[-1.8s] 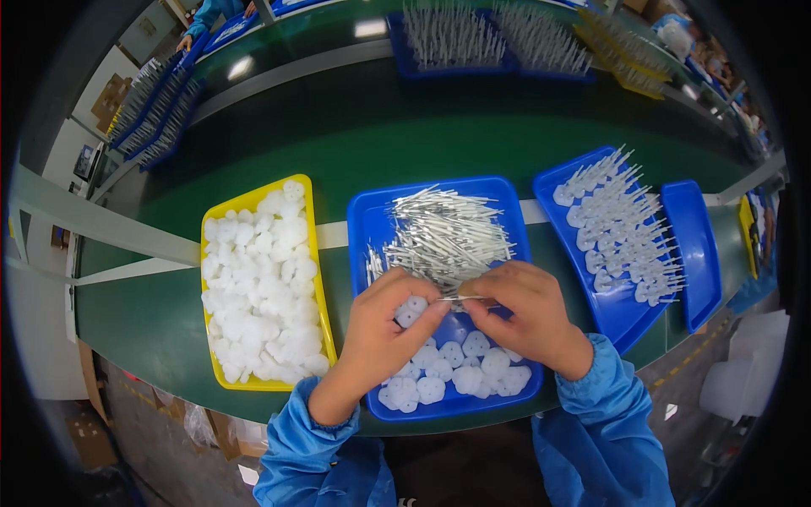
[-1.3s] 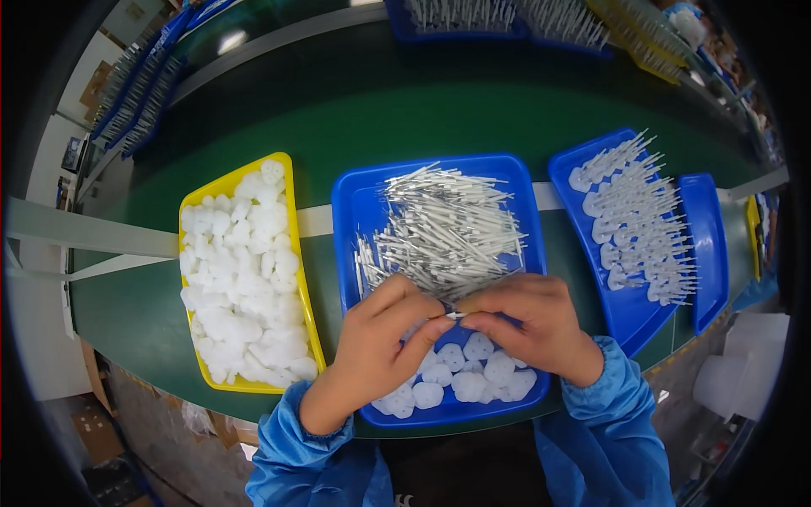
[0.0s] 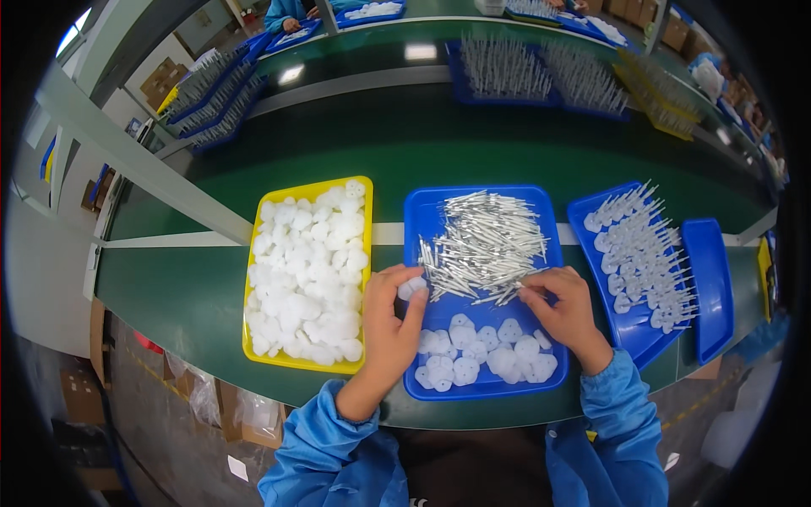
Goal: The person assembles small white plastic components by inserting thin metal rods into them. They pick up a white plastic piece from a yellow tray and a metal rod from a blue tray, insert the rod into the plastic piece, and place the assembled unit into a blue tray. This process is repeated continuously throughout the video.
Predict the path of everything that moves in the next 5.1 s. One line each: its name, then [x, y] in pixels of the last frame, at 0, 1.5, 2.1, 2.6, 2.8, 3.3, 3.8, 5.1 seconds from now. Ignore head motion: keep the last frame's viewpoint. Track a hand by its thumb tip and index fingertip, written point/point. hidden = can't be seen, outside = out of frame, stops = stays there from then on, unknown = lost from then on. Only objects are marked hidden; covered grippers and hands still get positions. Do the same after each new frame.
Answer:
white plastic disc: [412, 288] [474, 293] [473, 295] [472, 302] [480, 297] [478, 304] [480, 304] [462, 299]
thin white metal-tipped rod: hidden [488, 300] [486, 291] [485, 297] [493, 296] hidden hidden [477, 333]
left hand: [417, 290]/[411, 269] [468, 304]/[482, 271] [465, 310]/[478, 274] [469, 319]/[478, 281] [480, 321]/[481, 279] [481, 324]/[484, 276] [479, 328]/[487, 276] [461, 311]/[466, 277]
right hand: [519, 295]/[523, 285] [485, 314]/[490, 306] [489, 300]/[495, 288] [488, 307]/[492, 297] [491, 307]/[494, 295] [506, 318]/[492, 301] [509, 320]/[496, 300] [489, 311]/[485, 295]

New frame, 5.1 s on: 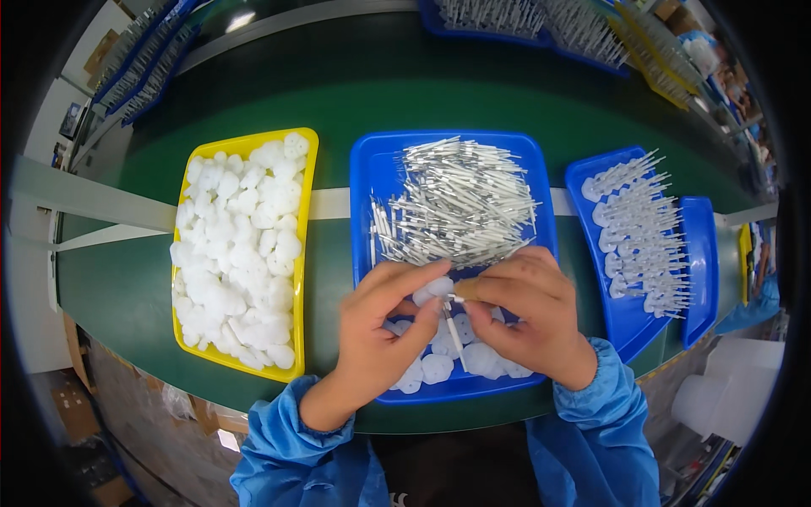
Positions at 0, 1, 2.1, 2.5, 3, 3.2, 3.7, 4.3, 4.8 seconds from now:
white plastic disc: [433, 290] [444, 292] [446, 310] [460, 319] [440, 312] [447, 290] [432, 286] [450, 293] [448, 298]
thin white metal-tipped rod: [454, 335] [462, 327] hidden hidden [413, 349] [444, 331] [434, 327] [458, 326] [463, 328]
thin white metal-tipped rod: [459, 299] [460, 294] hidden hidden [436, 345] [465, 328] [450, 326] [465, 324] [470, 325]
thin white metal-tipped rod: hidden hidden hidden hidden [503, 290] [491, 305] [486, 307] [470, 300] [461, 295]
left hand: [432, 304]/[438, 262] [435, 307]/[451, 270] [455, 332]/[457, 277] [463, 341]/[474, 290] [428, 313]/[446, 278] [430, 314]/[456, 261] [423, 309]/[432, 259] [430, 313]/[453, 276] [430, 317]/[452, 281]
right hand: [469, 306]/[465, 291] [456, 311]/[467, 300] [481, 324]/[466, 306] [502, 337]/[484, 326] [517, 295]/[520, 292] [492, 308]/[493, 300] [479, 314]/[477, 298] [462, 317]/[471, 309] [461, 308]/[469, 297]

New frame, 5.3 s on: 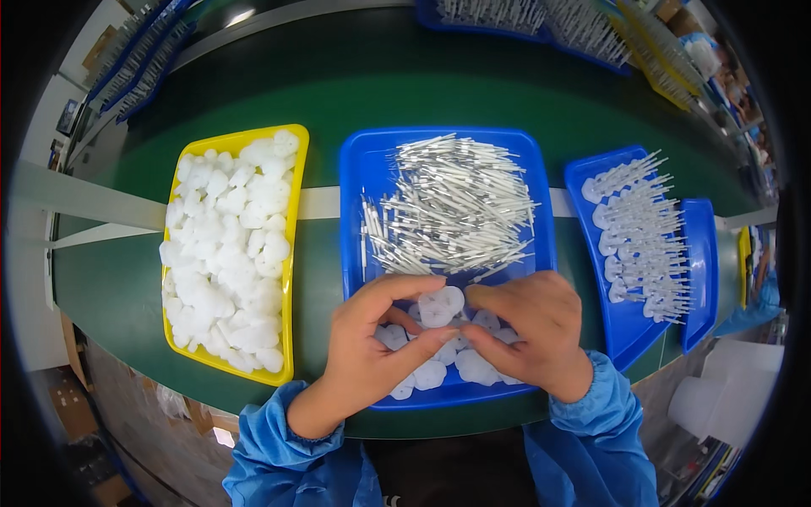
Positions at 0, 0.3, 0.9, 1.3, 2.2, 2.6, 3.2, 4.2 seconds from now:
white plastic disc: [440, 307] [444, 311] [475, 346] [499, 389] [493, 417] [579, 381] [647, 319] [654, 322]
thin white metal-tipped rod: hidden hidden hidden [489, 342] [488, 422] hidden hidden hidden
thin white metal-tipped rod: hidden hidden hidden [500, 350] [493, 421] hidden hidden hidden
thin white metal-tipped rod: hidden hidden hidden [512, 341] [500, 421] hidden hidden hidden
left hand: [445, 334]/[439, 280] [448, 336]/[452, 279] [458, 361]/[484, 311] [456, 387]/[460, 331] [471, 411]/[487, 400] [445, 417]/[461, 398] [411, 386]/[431, 374] [418, 397]/[439, 388]
right hand: [471, 319]/[470, 295] [486, 326]/[466, 304] [503, 351]/[500, 325] [503, 393]/[509, 380] [502, 415]/[504, 408] [575, 387]/[586, 382] [644, 330]/[653, 328] [625, 340]/[631, 340]

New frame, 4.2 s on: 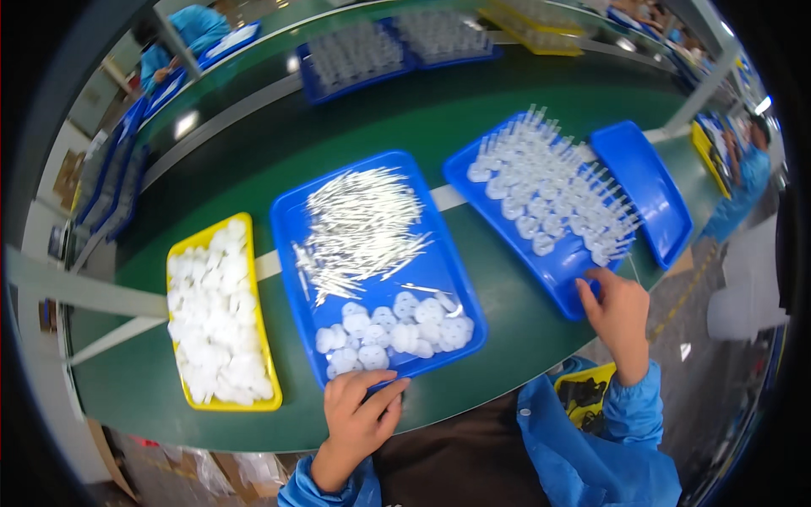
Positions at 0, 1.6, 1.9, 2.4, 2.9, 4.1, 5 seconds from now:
white plastic disc: hidden [356, 276] [353, 274] [363, 281] [366, 287] [374, 295] [364, 314]
thin white metal-tipped rod: hidden [394, 285] [396, 281] [384, 281] [377, 279] hidden [380, 343]
left hand: [392, 397]/[402, 382] [355, 292]/[345, 257] [357, 292]/[347, 258] [363, 296]/[359, 265] [365, 304]/[360, 270] [384, 310]/[365, 267] [368, 322]/[368, 301]
right hand: [579, 284]/[588, 282] [385, 294]/[379, 278] [386, 287]/[383, 273] [379, 295]/[386, 286] [378, 288]/[382, 280] [426, 313]/[403, 301] [414, 296]/[414, 285]

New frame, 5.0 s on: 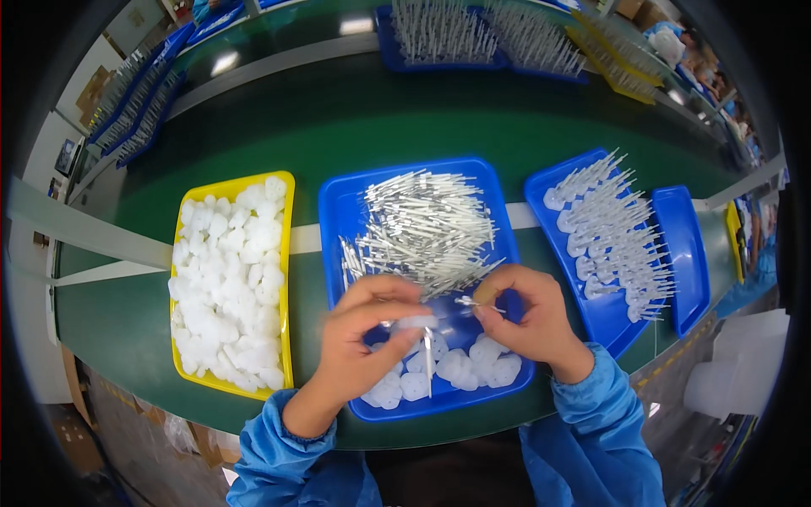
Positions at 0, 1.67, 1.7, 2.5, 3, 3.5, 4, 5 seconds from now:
white plastic disc: [417, 322] [427, 297] [427, 298] [431, 309] [427, 315] [432, 314] [439, 319] [415, 290]
thin white metal-tipped rod: [428, 357] [449, 323] [449, 325] [450, 332] hidden hidden hidden [422, 330]
thin white metal-tipped rod: [480, 304] [450, 307] [450, 306] [442, 305] hidden hidden hidden [436, 329]
left hand: [418, 331]/[427, 310] [419, 313]/[426, 279] [419, 314]/[427, 279] [427, 326]/[435, 287] [441, 334]/[437, 287] [435, 334]/[437, 283] [439, 337]/[441, 292] [400, 314]/[420, 270]
right hand: [472, 314]/[477, 302] [454, 324]/[457, 310] [453, 323]/[457, 310] [444, 318]/[450, 307] [459, 332]/[442, 314] [466, 338]/[443, 322] [483, 313]/[467, 289] [444, 307]/[446, 294]

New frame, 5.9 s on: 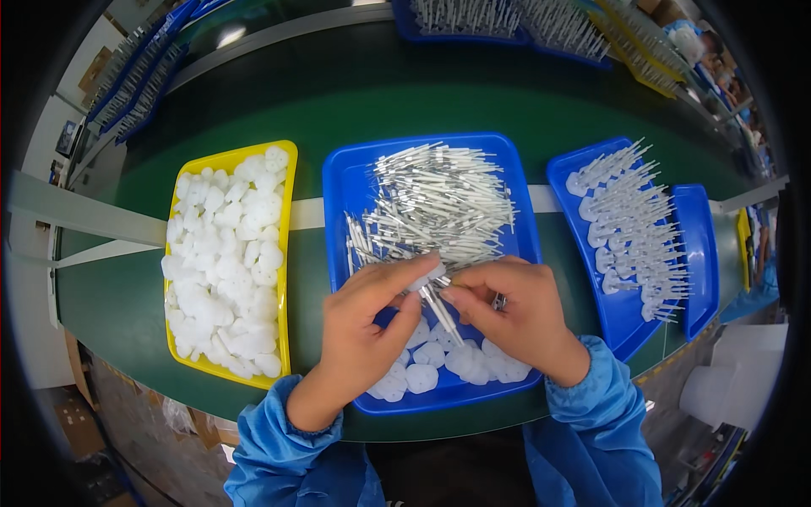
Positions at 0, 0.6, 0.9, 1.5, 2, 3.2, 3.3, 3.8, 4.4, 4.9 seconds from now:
white plastic disc: [427, 276] [433, 285] [436, 284] [434, 293] [448, 301] [478, 320] [478, 319] [635, 314] [621, 282] [621, 282]
thin white metal-tipped rod: [441, 316] [453, 321] [461, 326] hidden hidden hidden hidden hidden hidden hidden
left hand: [414, 300]/[430, 259] [416, 307]/[433, 266] [437, 311]/[431, 260] [445, 319]/[443, 265] [446, 327]/[453, 271] [458, 316]/[463, 302] [457, 314]/[462, 301] [404, 340]/[415, 320] [421, 348]/[435, 331] [437, 345]/[453, 327]
right hand: [445, 301]/[454, 294] [446, 294]/[452, 284] [459, 299]/[458, 280] [472, 320]/[453, 294] [489, 303]/[481, 273] [489, 322]/[490, 310] [488, 321]/[487, 309] [620, 329]/[628, 325] [594, 324]/[605, 303] [554, 329]/[558, 313]

